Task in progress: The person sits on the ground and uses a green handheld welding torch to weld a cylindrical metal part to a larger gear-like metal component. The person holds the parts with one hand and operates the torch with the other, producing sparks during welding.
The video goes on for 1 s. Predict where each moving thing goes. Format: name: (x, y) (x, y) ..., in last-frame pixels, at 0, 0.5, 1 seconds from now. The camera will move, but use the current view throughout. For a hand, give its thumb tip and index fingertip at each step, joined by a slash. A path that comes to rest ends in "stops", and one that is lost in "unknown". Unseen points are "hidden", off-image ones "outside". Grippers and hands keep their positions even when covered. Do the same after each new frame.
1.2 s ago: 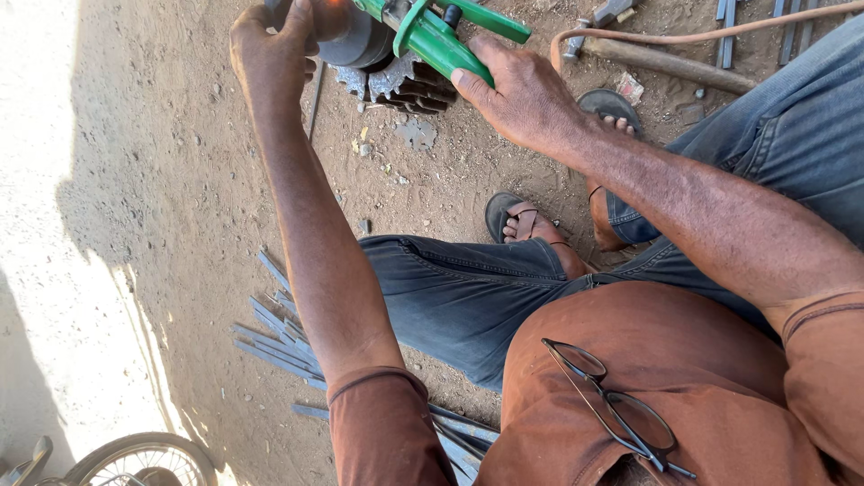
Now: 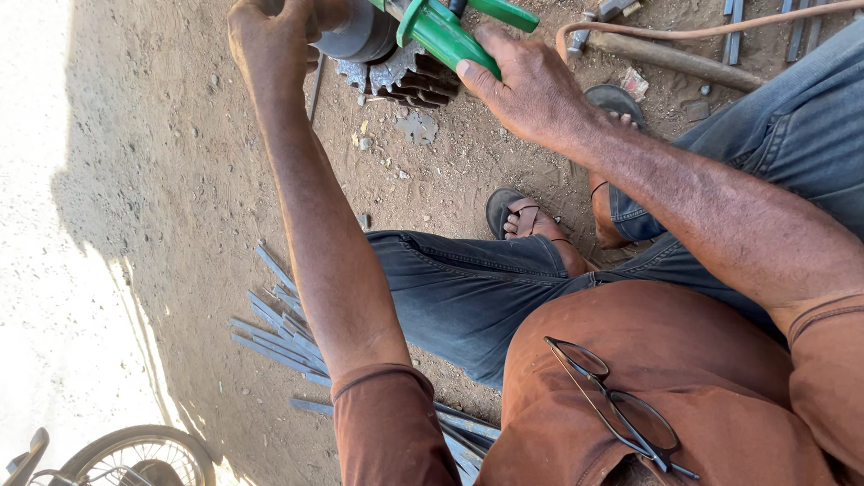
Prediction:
left hand: outside/(291, 2) (301, 7)/(293, 10) outside

